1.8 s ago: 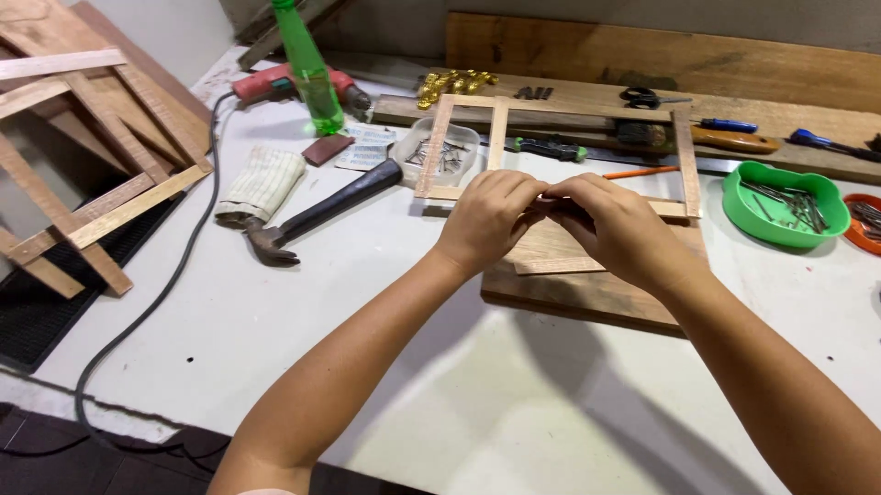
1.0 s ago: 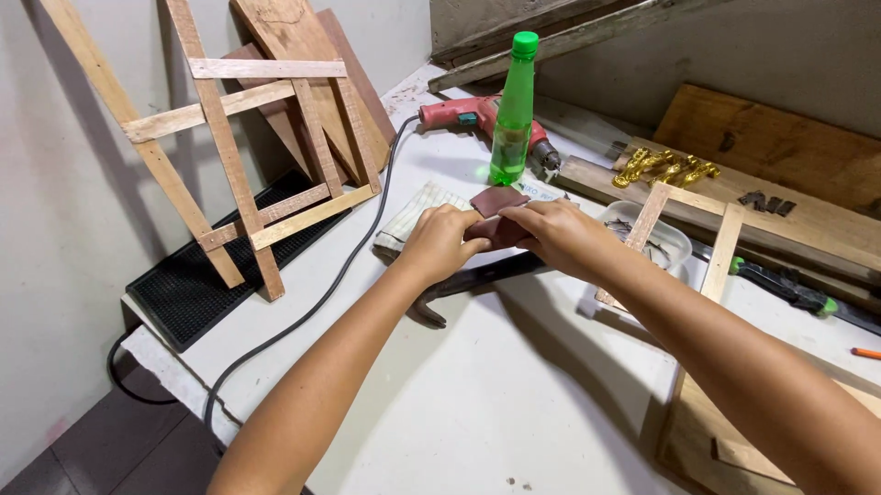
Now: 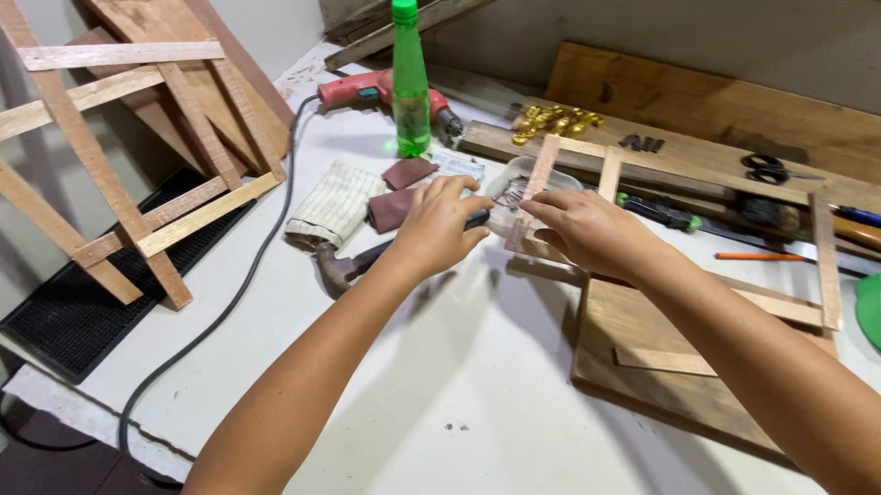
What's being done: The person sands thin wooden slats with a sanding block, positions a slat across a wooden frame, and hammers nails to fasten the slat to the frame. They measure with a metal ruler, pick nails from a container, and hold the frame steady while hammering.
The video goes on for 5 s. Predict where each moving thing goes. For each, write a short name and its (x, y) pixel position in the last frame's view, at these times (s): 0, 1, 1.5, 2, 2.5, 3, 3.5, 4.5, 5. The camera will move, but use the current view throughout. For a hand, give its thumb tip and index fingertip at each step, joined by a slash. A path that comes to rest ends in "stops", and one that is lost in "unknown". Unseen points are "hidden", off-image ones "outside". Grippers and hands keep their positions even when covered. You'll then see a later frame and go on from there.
thin wooden slat: (674, 362) (703, 361) (747, 324) (743, 305) (733, 319) (696, 336) (695, 329) (692, 338) (692, 338)
wooden slat frame: (674, 234) (662, 227) (662, 228) (690, 215) (675, 292) (672, 320) (670, 318) (677, 332) (677, 332)
black and green handled knife: (658, 212) (658, 212) (658, 212) (658, 212) (658, 212) (658, 212) (658, 212) (687, 221) (676, 216)
left hand: (486, 235)/(489, 205) (698, 305)/(720, 294) (685, 298)/(695, 250) (700, 301)/(717, 286) (712, 389)/(720, 366) (696, 413)/(711, 384) (710, 401)/(705, 379) (687, 226)/(696, 213) (664, 207)/(671, 206)
right hand: (537, 237)/(520, 207) (765, 391)/(764, 373) (777, 343)/(756, 309) (778, 328)/(759, 295) (769, 347)/(752, 330) (737, 352)/(722, 331) (726, 346)/(721, 301) (751, 240)/(740, 219) (733, 246)/(730, 221)

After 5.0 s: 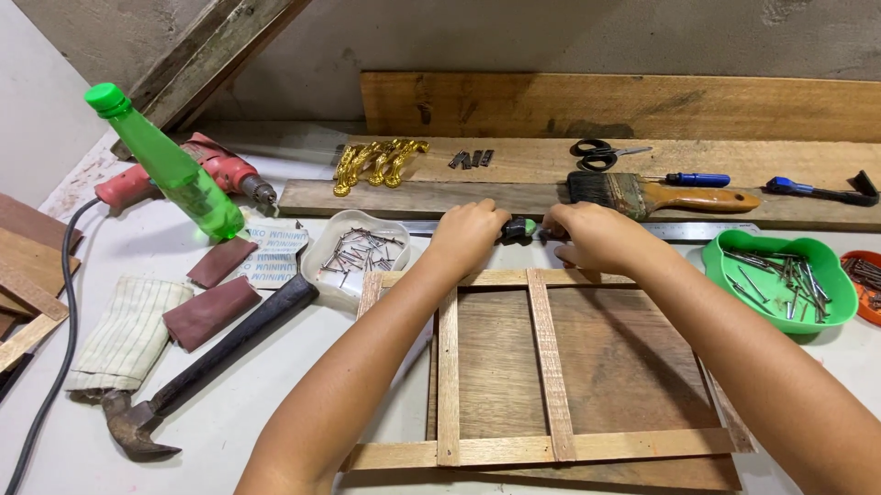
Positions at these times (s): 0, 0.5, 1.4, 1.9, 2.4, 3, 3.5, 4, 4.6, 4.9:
thin wooden slat: (549, 363) (549, 363) (549, 363) (549, 363) (549, 363) (549, 363) (576, 383) (576, 389) (567, 397) (563, 399)
metal ruler: (578, 231) (585, 230) (627, 240) (615, 295) (605, 298) (607, 298) (610, 297) (606, 296) (604, 292) (602, 290)
black and green handled knife: (512, 230) (515, 221) (505, 240) (499, 251) stops
left hand: (489, 230)/(496, 226) (498, 227)/(504, 217) (442, 246)/(471, 224) (441, 301)/(450, 280) (448, 306)/(452, 277) (465, 300)/(463, 284) (468, 295)/(462, 289) (477, 312)/(457, 290) stops
right hand: (561, 254)/(552, 229) (562, 254)/(565, 227) (555, 266)/(500, 246) (517, 288)/(501, 278) (506, 306)/(497, 284) (511, 313)/(499, 287) (570, 318)/(562, 263) (550, 337)/(586, 306) (545, 313)/(563, 294) (559, 306)/(551, 278)

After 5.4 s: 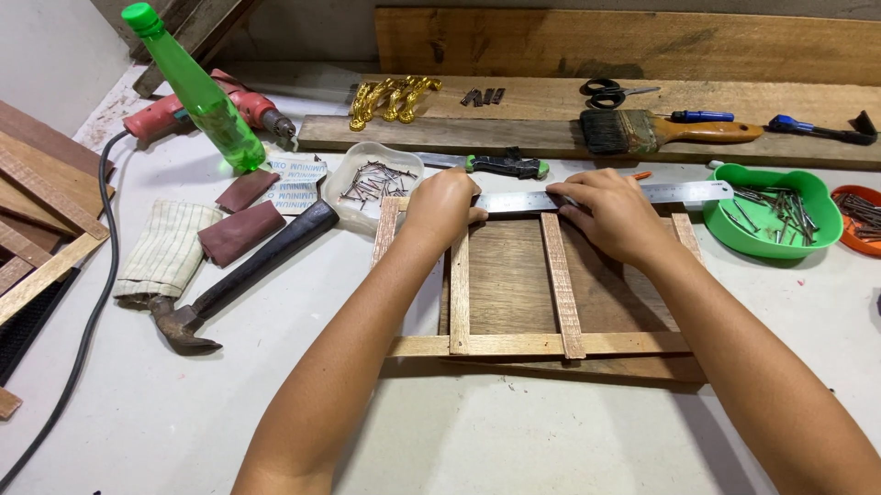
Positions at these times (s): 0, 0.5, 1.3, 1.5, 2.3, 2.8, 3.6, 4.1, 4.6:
thin wooden slat: (562, 285) (562, 285) (562, 285) (562, 285) (564, 288) (558, 318) (550, 315) stops
wooden slat frame: (538, 275) (538, 275) (538, 275) (538, 275) (535, 283) (533, 310) (522, 304) stops
metal ruler: (603, 197) (602, 197) (629, 161) (620, 149) (603, 159) stops
left hand: (484, 219)/(472, 203) (481, 218)/(470, 203) (498, 174)/(507, 147) (495, 158)/(505, 139) (525, 220)/(537, 202) (531, 231)/(540, 219) (519, 237)/(531, 221) (515, 234)/(524, 229) (516, 236)/(524, 224)
right hand: (561, 213)/(552, 189) (560, 212)/(549, 191) (578, 176)/(564, 148) (573, 162)/(560, 134) (572, 219)/(562, 202) (580, 242)/(565, 219) (568, 239)/(554, 219) (575, 242)/(553, 221) (564, 241)/(553, 221)

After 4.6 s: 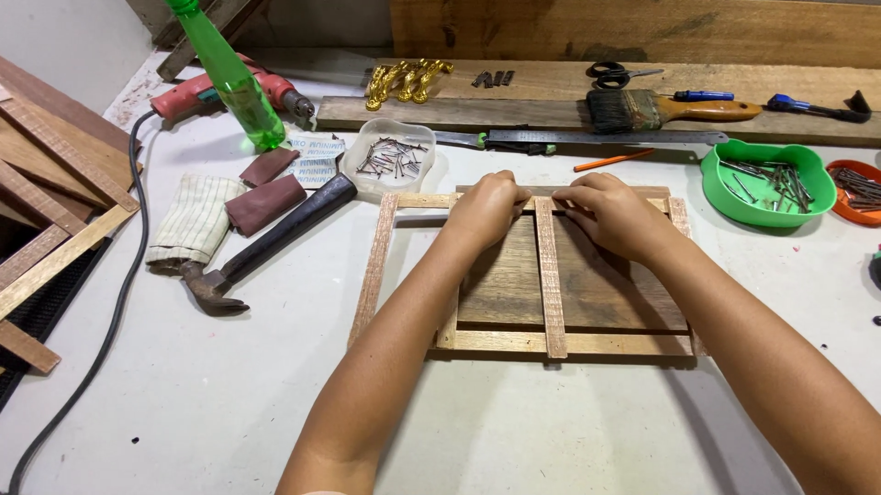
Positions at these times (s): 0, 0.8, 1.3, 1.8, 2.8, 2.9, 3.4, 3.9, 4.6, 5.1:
thin wooden slat: (549, 276) (559, 270) (540, 276) (515, 275) (511, 276) (510, 277) (512, 277) (511, 277) (515, 266) (515, 266)
wooden slat frame: (526, 271) (537, 264) (522, 268) (498, 270) (496, 273) (496, 274) (497, 274) (497, 274) (491, 256) (491, 256)
left hand: (521, 209)/(528, 198) (498, 208)/(518, 185) (487, 211)/(507, 193) (484, 212)/(494, 195) (495, 212)/(498, 199) (496, 207)/(499, 197) (503, 208)/(502, 198) (502, 205)/(499, 197) (585, 171)/(582, 161) (864, 173)/(864, 164)
right hand: (567, 212)/(556, 193) (578, 208)/(562, 184) (566, 209)/(548, 188) (536, 211)/(521, 195) (516, 210)/(511, 196) (515, 209)/(512, 196) (518, 214)/(513, 198) (518, 214)/(510, 194) (641, 194)/(631, 172) outside

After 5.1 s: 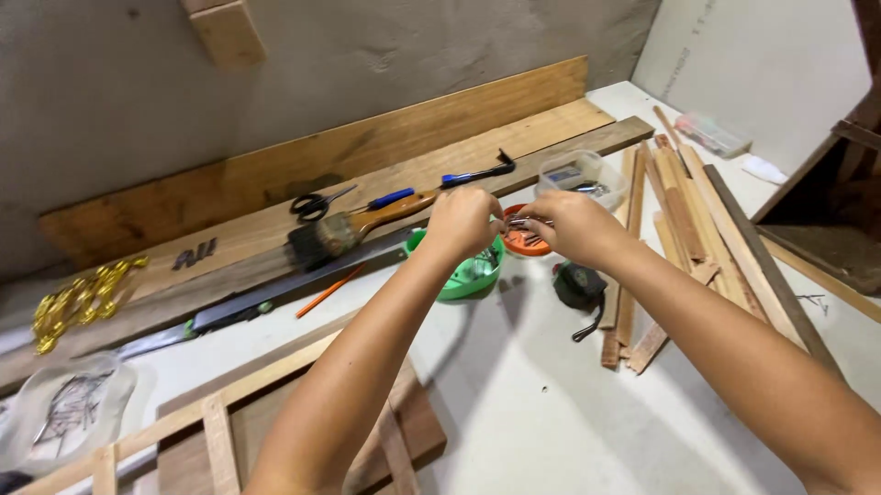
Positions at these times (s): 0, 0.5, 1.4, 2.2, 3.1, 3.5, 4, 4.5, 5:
small nail: hidden hidden hidden (520, 202) (254, 366) (209, 383) (229, 385) stops
left hand: (501, 230)/(498, 222) (516, 223)/(514, 213) (520, 234)/(514, 217) (516, 208)/(512, 205) (245, 374)/(244, 364) (215, 398)/(212, 371) (234, 389)/(235, 376) stops
right hand: (532, 226)/(523, 213) (546, 218)/(539, 214) (547, 227)/(541, 220) (528, 210)/(526, 202) (263, 377)/(264, 360) (215, 388)/(208, 375) (225, 394)/(224, 385) (221, 402)/(220, 392) (227, 405)/(224, 397)

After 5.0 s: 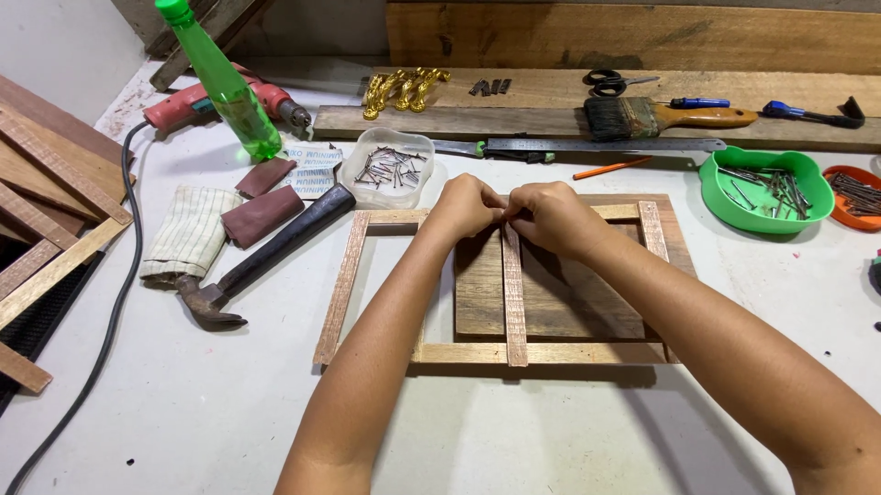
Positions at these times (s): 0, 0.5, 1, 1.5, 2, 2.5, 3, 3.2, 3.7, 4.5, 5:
claw hammer with black handle: (266, 252) (266, 252) (266, 252) (266, 252) (266, 252) (266, 252) (266, 252) (266, 252) (234, 234) (233, 199) (488, 181)
left hand: (503, 217)/(503, 207) (499, 212)/(498, 205) (500, 212)/(501, 205) (498, 216)/(499, 203) (501, 214)/(500, 207) (500, 215)/(502, 206) (373, 188)/(371, 163) (271, 204)/(270, 180) (226, 263)/(204, 248) (206, 235)/(195, 214) (455, 155)/(445, 150)
right hand: (513, 221)/(514, 213) (511, 219)/(508, 208) (509, 216)/(507, 196) (508, 213)/(506, 200) (513, 215)/(512, 209) (515, 218)/(511, 213) (403, 187)/(398, 161) (301, 200)/(288, 178) (237, 246)/(212, 231) (233, 227)/(205, 203) (468, 212)/(481, 174)

